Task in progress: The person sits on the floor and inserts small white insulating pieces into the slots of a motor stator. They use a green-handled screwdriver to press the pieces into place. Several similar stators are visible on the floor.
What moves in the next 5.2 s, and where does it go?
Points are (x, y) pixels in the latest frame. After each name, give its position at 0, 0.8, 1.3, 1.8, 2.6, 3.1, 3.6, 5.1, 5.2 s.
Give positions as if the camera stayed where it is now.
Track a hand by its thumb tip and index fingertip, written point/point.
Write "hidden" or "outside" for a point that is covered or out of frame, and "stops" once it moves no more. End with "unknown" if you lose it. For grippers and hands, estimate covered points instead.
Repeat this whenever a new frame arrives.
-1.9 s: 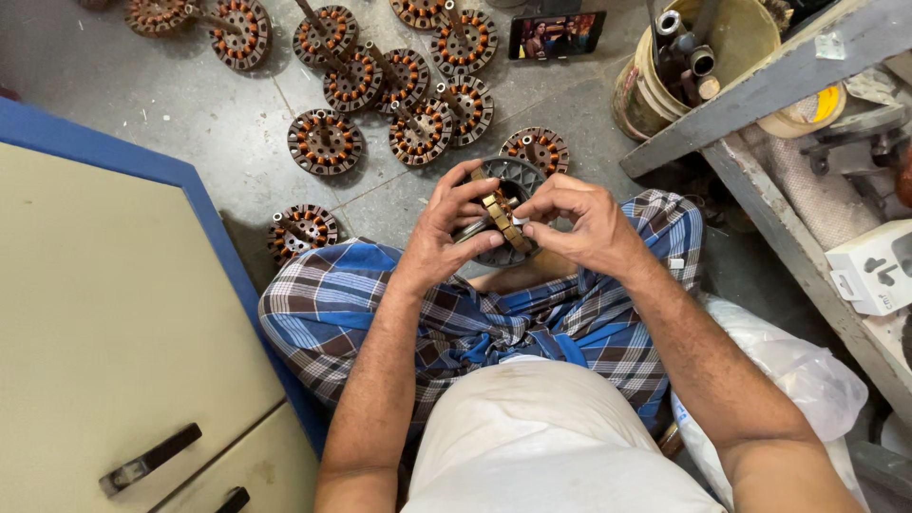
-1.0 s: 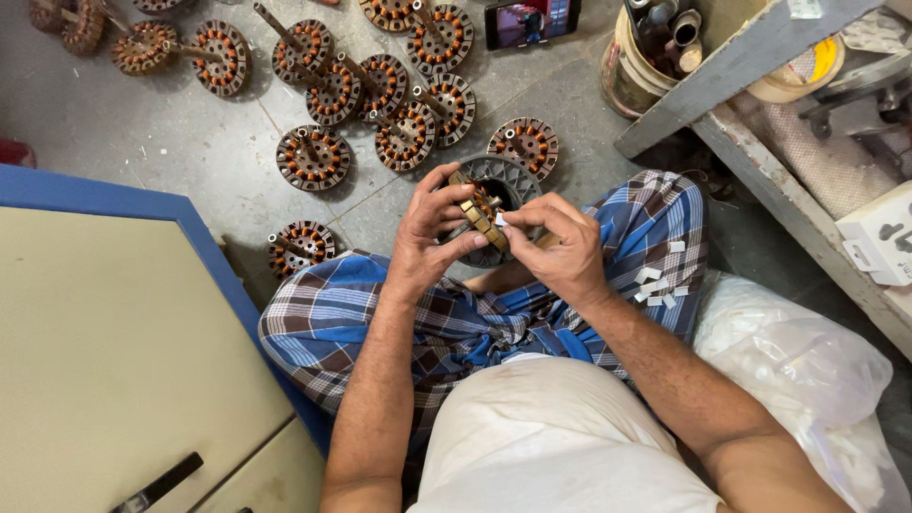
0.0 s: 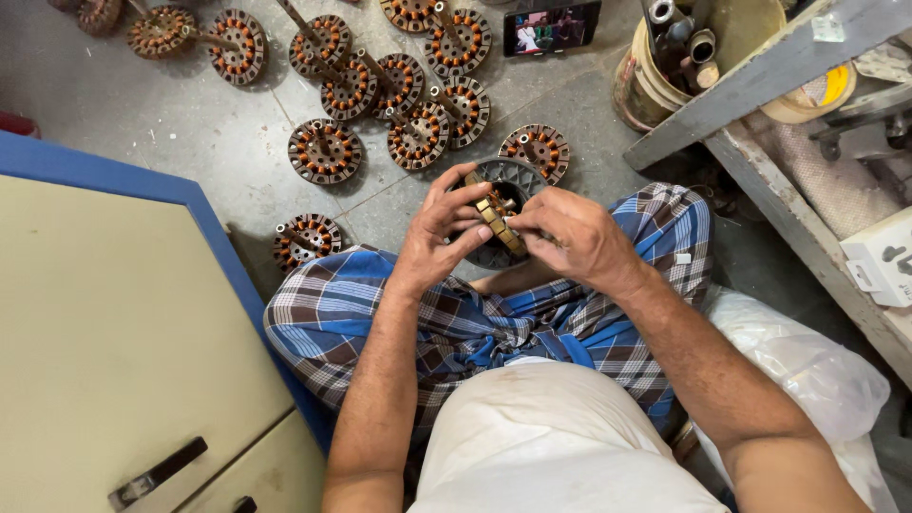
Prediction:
left hand: (489, 235)/(486, 189) (491, 234)/(486, 190) (490, 229)/(484, 186) (498, 240)/(469, 205) (490, 235)/(484, 222) (487, 232)/(483, 223) (485, 231)/(477, 221) (542, 261)/(476, 152) (543, 261)/(475, 152)
right hand: (525, 237)/(517, 220) (522, 229)/(514, 217) (519, 223)/(506, 214) (519, 225)/(506, 216) (515, 221)/(508, 212) (511, 223)/(505, 213) (506, 217)/(498, 189) (676, 296)/(679, 274) (674, 298)/(677, 275)

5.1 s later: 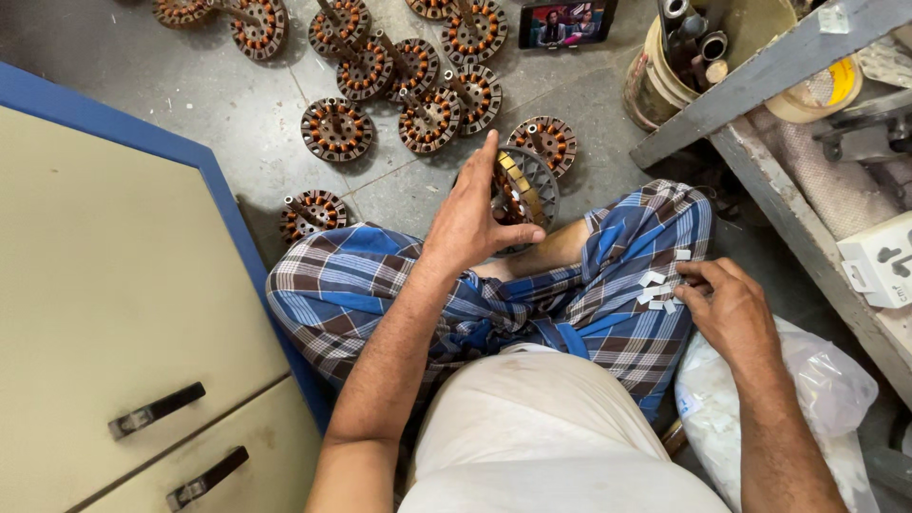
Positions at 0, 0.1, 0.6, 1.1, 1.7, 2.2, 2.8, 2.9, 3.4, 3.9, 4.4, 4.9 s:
small white insulating piece: hidden hidden hidden hidden hidden (680, 302) (654, 273) (617, 268) (566, 268) (559, 271) (551, 253) (526, 197)
left hand: (544, 244)/(486, 131) (545, 244)/(485, 131) (543, 240)/(485, 132) (529, 227)/(481, 140) (527, 228)/(480, 141) (536, 235)/(493, 128) (532, 223)/(489, 150) (542, 231)/(527, 193) (553, 266)/(569, 272) (551, 272)/(547, 267) (544, 263)/(537, 252) (532, 239)/(485, 130)
right hand: (676, 291)/(680, 269) (674, 292)/(678, 271) (680, 291)/(679, 278) (673, 306)/(674, 283) (671, 309)/(673, 285) (679, 310)/(680, 287) (657, 279)/(654, 261) (629, 278)/(625, 262) (584, 277)/(572, 265) (570, 277)/(565, 260) (560, 256)/(557, 239) (533, 208)/(530, 189)

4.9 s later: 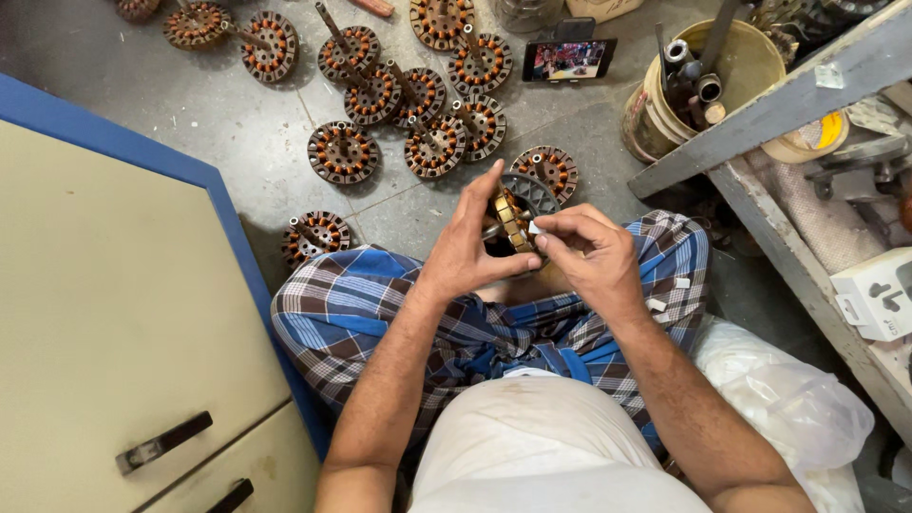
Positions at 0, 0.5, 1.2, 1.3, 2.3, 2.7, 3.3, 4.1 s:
left hand: (539, 270)/(497, 163) (514, 265)/(502, 179) (509, 243)/(507, 188) (510, 243)/(507, 188) (515, 254)/(506, 187) (515, 255)/(506, 188) (506, 249)/(504, 181) (508, 242)/(495, 224)

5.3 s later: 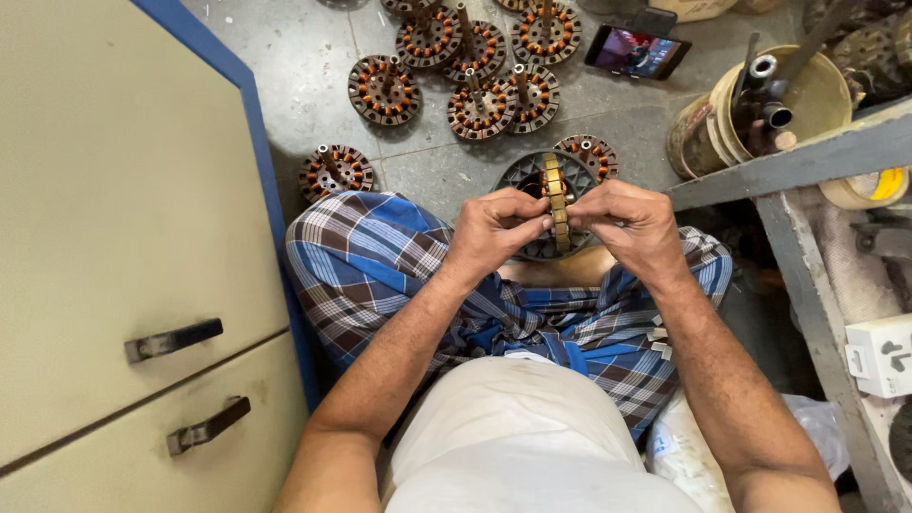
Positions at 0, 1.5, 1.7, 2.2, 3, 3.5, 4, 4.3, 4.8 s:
copper-wound motor stator with shaft: (556, 202) (554, 188) stops
left hand: (546, 223)/(547, 206) (544, 200)/(543, 194) (545, 197)/(541, 192) (543, 197)/(545, 192) (544, 197)/(545, 192) (543, 196)/(546, 191) (544, 197)/(545, 190) (545, 206)/(544, 193) (548, 207)/(541, 195)
right hand: (581, 221)/(572, 207) (573, 208)/(571, 198) (575, 208)/(574, 194) (574, 205)/(572, 194) (570, 204)/(569, 193) (572, 204)/(570, 193) (571, 203)/(568, 194) (570, 204)/(569, 194) (569, 205)/(573, 180)

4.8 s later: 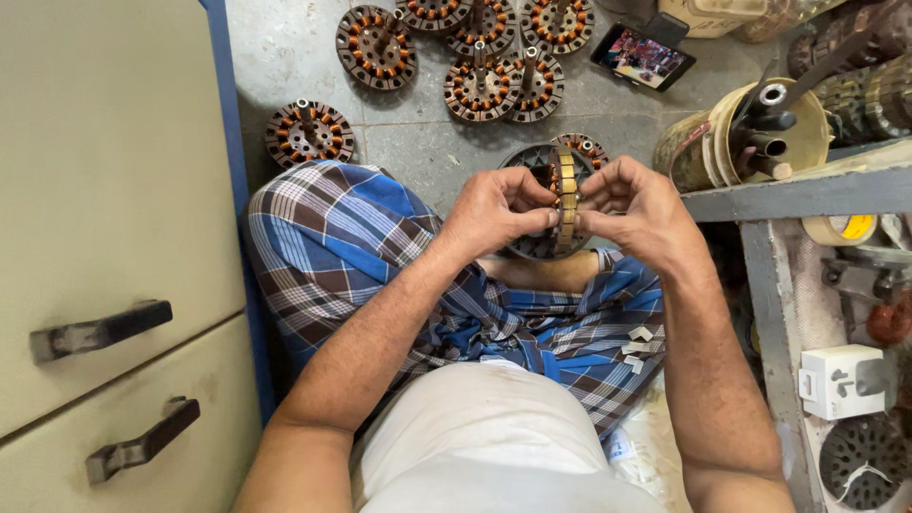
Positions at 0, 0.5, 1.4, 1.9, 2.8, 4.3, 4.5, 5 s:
copper-wound motor stator with shaft: (566, 200) (560, 203) (579, 215) (579, 225) (586, 233) (586, 233) (581, 236) (576, 230)
small white insulating piece: hidden hidden hidden (645, 365) (599, 337) (606, 270) (597, 250) (596, 245)
left hand: (555, 219)/(548, 204) (535, 203)/(541, 194) (578, 274)/(583, 159) (582, 282)/(590, 156) (591, 342)/(588, 330) (563, 235)/(580, 170) (563, 253)/(591, 177) (564, 251)/(582, 184)
right hand: (575, 220)/(584, 195) (593, 255)/(604, 237) (682, 376)/(683, 359) (643, 367)/(656, 354) (609, 344)/(619, 335) (606, 287)/(618, 267) (597, 262)/(608, 247) (597, 254)/(609, 250)

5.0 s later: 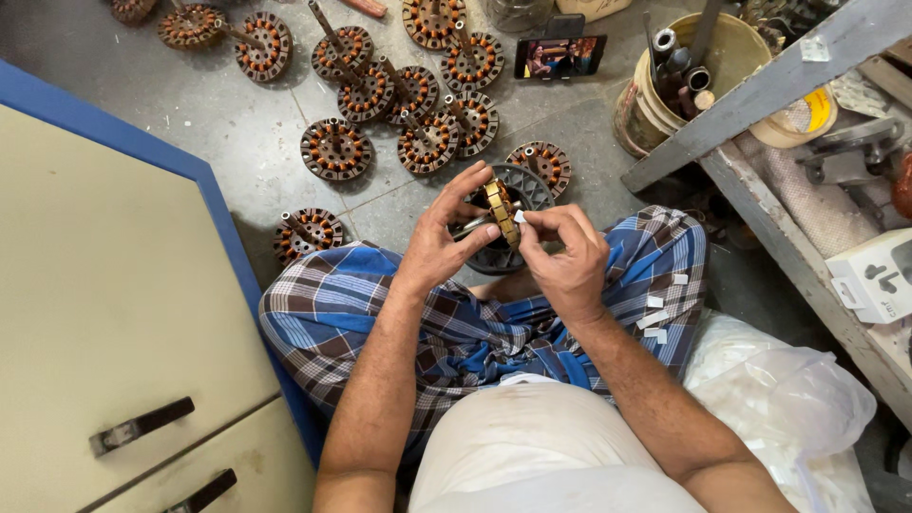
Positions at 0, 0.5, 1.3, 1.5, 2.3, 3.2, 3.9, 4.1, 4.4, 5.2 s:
left hand: (500, 234)/(487, 172) (503, 234)/(487, 173) (491, 219)/(487, 177) (491, 219)/(488, 177) (491, 218)/(488, 176) (491, 217)/(486, 174) (494, 230)/(486, 213) (493, 229)/(485, 212) (491, 226)/(482, 206) (491, 224)/(482, 205)
right hand: (524, 224)/(530, 216) (521, 226)/(526, 214) (525, 233)/(519, 215) (525, 228)/(521, 212) (522, 220)/(518, 206) (519, 218)/(510, 206) (518, 219)/(513, 210) (516, 220)/(512, 211) (520, 205)/(512, 199) (513, 211)/(508, 201)

